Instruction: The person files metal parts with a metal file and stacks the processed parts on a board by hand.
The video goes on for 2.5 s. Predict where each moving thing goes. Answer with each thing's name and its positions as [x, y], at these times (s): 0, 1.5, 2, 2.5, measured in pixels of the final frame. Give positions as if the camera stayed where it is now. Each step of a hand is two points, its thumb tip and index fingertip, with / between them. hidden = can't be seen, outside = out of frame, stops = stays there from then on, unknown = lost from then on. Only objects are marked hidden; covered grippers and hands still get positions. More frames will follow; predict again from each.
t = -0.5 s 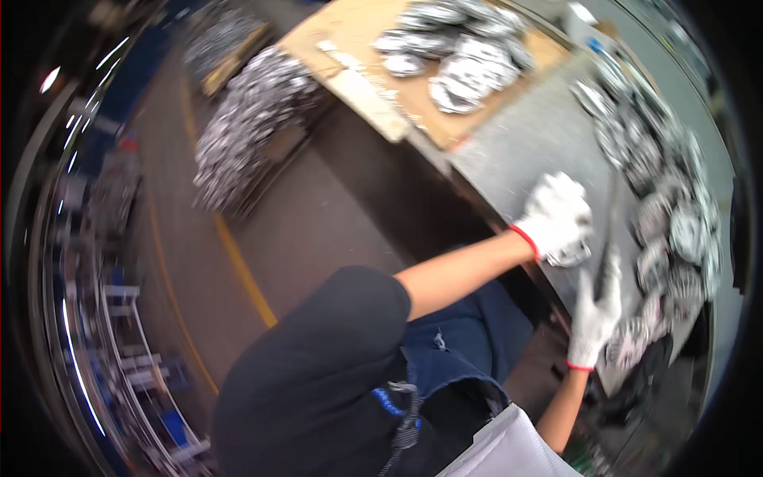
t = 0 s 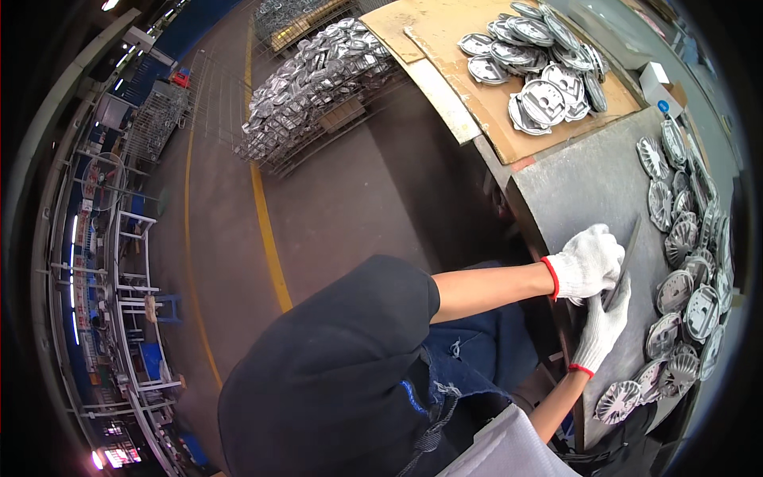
long metal file: [625, 265] [617, 291] [607, 300] [632, 308]
right hand: [596, 288]/[624, 274] [587, 318]/[614, 309] [575, 351]/[605, 328] [589, 352]/[625, 336]

